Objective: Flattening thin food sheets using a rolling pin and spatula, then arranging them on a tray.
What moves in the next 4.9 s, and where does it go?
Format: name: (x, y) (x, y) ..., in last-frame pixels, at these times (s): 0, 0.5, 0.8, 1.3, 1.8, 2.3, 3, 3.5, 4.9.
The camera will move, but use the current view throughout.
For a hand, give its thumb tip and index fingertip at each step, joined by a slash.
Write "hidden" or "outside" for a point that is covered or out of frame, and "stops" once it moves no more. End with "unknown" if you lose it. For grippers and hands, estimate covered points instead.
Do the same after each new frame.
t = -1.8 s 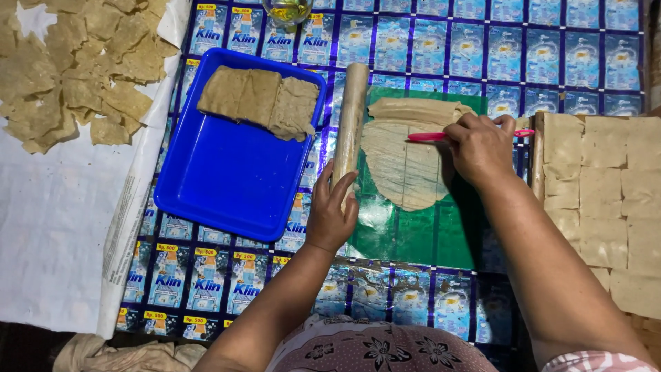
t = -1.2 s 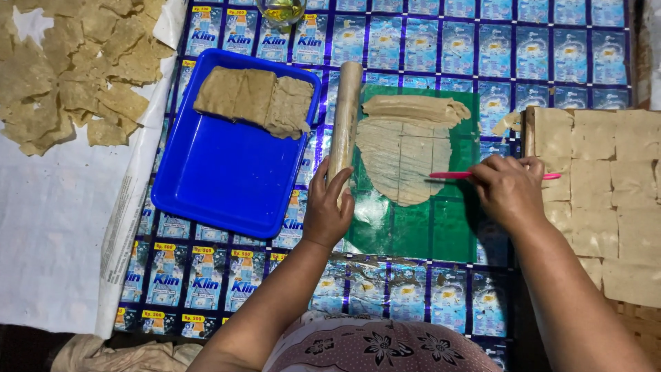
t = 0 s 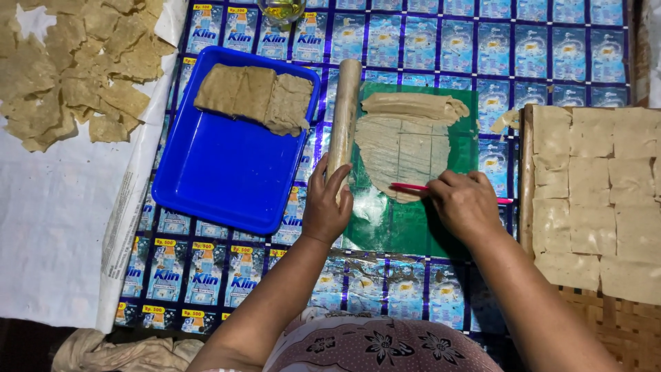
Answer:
pink spatula: (444, 193) (474, 219) (478, 162) (484, 156) (431, 239) (417, 171) (431, 172) (433, 145) (450, 129)
large beige dough sheet: (404, 143) (404, 143) (404, 143) (404, 143) (404, 143) (391, 134) (391, 130) (389, 127) (395, 111)
right hand: (427, 196)/(432, 189) (468, 223)/(460, 201) (466, 156)/(462, 148) (483, 144)/(491, 146) (427, 228)/(432, 233) (412, 168)/(418, 165) (429, 172)/(428, 163) (423, 152)/(426, 146) (448, 129)/(451, 123)

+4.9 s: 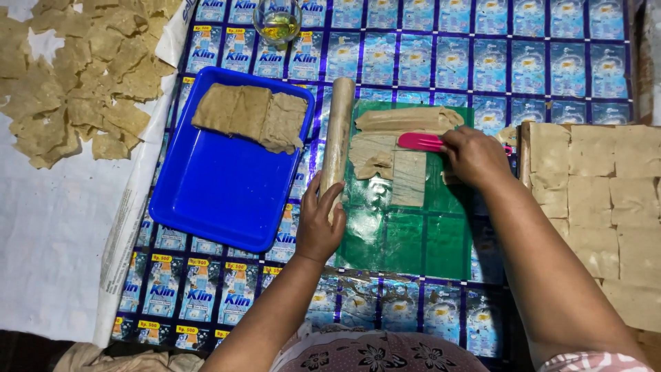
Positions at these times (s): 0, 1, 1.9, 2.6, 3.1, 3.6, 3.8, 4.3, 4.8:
pink spatula: (446, 145) (458, 164) (461, 183) (454, 188) (448, 179) stops
small rectangular dough piece: (409, 178) (412, 172) (399, 181) (372, 218) (432, 224) (625, 276) outside outside outside
left hand: (339, 207)/(340, 183) (396, 166)/(405, 162) (388, 168)/(391, 171) (376, 212)/(375, 206) (426, 221)/(429, 216) (499, 260)/(507, 233) (495, 262)/(505, 239) (495, 261)/(502, 235) (495, 259)/(501, 235)
right hand: (443, 146)/(446, 140) (450, 161)/(458, 163) (465, 189)/(466, 173) (451, 194)/(461, 192) (472, 215)/(455, 208) (618, 261)/(604, 260) outside outside outside

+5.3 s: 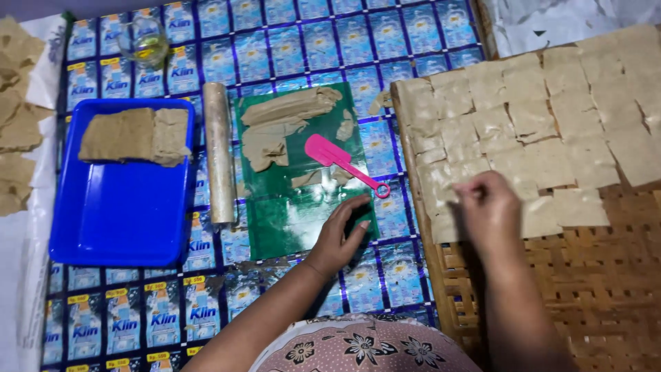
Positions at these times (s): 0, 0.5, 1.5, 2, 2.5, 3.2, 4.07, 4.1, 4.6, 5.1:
pink spatula: (345, 163) (354, 165) (302, 193) (317, 148) (345, 135) (329, 124) (326, 136) (327, 135) (277, 138) (321, 173)
large beige dough sheet: (281, 121) (281, 121) (281, 121) (278, 115) (278, 113) (282, 113) (271, 114) (270, 114) (272, 116) (254, 116)
left hand: (363, 223)/(364, 199) (275, 216)/(261, 195) (271, 215)/(240, 187) (268, 215)/(243, 187) (267, 214)/(242, 185) (263, 216)/(238, 188) (261, 218)/(237, 189) (260, 218)/(236, 190) (246, 138)/(228, 105) (227, 132)/(218, 120)
right hand: (461, 186)/(465, 188) (359, 182)/(348, 164) (289, 198)/(287, 186) (303, 146)/(308, 143) (334, 135)/(340, 132) (321, 130)/(329, 126) (320, 152)/(322, 137) (322, 151)/(324, 141) (268, 152)/(272, 145) (306, 175)/(313, 176)

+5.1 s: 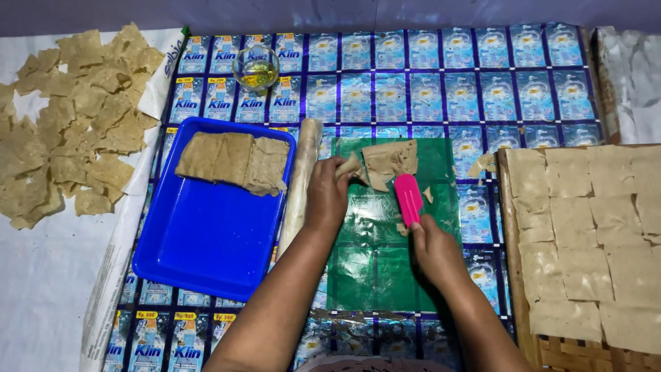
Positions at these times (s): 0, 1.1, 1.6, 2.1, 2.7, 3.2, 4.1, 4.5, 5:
wooden rolling pin: (299, 186) (301, 193) (312, 193) (397, 191) (393, 174) (392, 183) (392, 181) (393, 180) (392, 212)
pink spatula: (414, 221) (419, 187) (485, 227) hidden hidden hidden hidden hidden (484, 242)
large beige dough sheet: (382, 163) (392, 182) stops
left hand: (347, 172)/(343, 160) (309, 220)/(302, 184) (317, 229)/(292, 198) (366, 208)/(375, 173) (366, 149)/(353, 152) (363, 148)/(351, 155) (356, 150)/(351, 147) (360, 159)/(351, 128) (366, 212)/(359, 182)
right hand: (414, 225)/(417, 226) (426, 190)/(418, 185) (482, 229)/(491, 227) (424, 178)/(431, 158) (424, 148)/(428, 154) (427, 161)/(430, 170) (432, 158)/(436, 158) (425, 147)/(434, 116) (420, 200)/(436, 169)

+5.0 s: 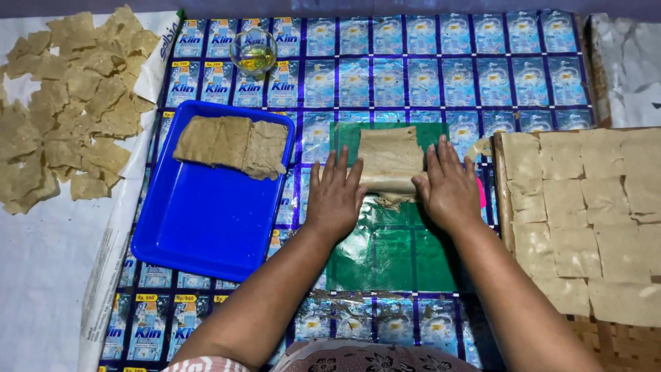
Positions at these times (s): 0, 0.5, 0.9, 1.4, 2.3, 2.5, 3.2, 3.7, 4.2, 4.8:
wooden rolling pin: (389, 183) (391, 189) (392, 172) (388, 211) (388, 183) (387, 184) (382, 205) (389, 165) (391, 169) (381, 202)
left hand: (364, 188)/(358, 159) (366, 184)/(356, 157) (372, 153)/(357, 129) (353, 218)/(357, 195) (358, 147)/(344, 123) (357, 156)/(345, 127) (356, 202)/(345, 173) (356, 114)/(334, 88) (350, 126)/(338, 90) (351, 187)/(347, 162)
right hand: (416, 176)/(432, 147) (415, 177)/(434, 153) (413, 144)/(421, 121) (418, 227)/(413, 194) (410, 143)/(415, 133) (409, 147)/(422, 123) (404, 202)/(427, 169) (421, 108)/(433, 90) (406, 119)/(427, 84) (402, 185)/(412, 155)

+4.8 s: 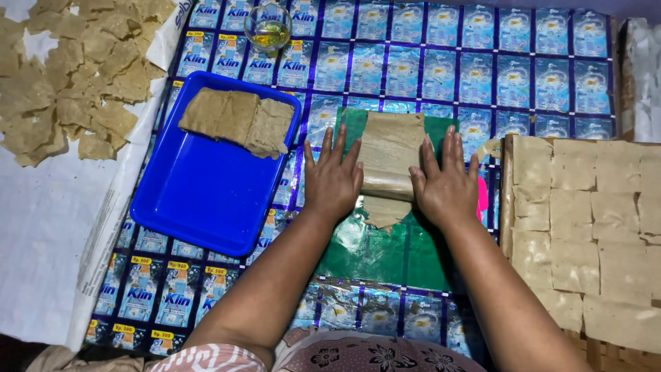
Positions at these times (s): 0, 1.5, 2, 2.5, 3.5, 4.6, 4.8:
wooden rolling pin: (388, 184) (400, 150) (396, 164) (388, 200) (389, 172) (388, 184) (388, 204)
left hand: (359, 166)/(357, 139) (373, 103)/(360, 70) (359, 134)/(358, 97) (355, 206)/(355, 178) (361, 141)/(353, 110) (356, 182)/(354, 153) (355, 221)/(353, 191)
right hand: (413, 168)/(426, 138) (429, 105)/(447, 78) (421, 131)/(432, 100) (414, 211)/(435, 177) (414, 149)/(431, 117) (414, 184)/(436, 151) (417, 219)/(436, 187)

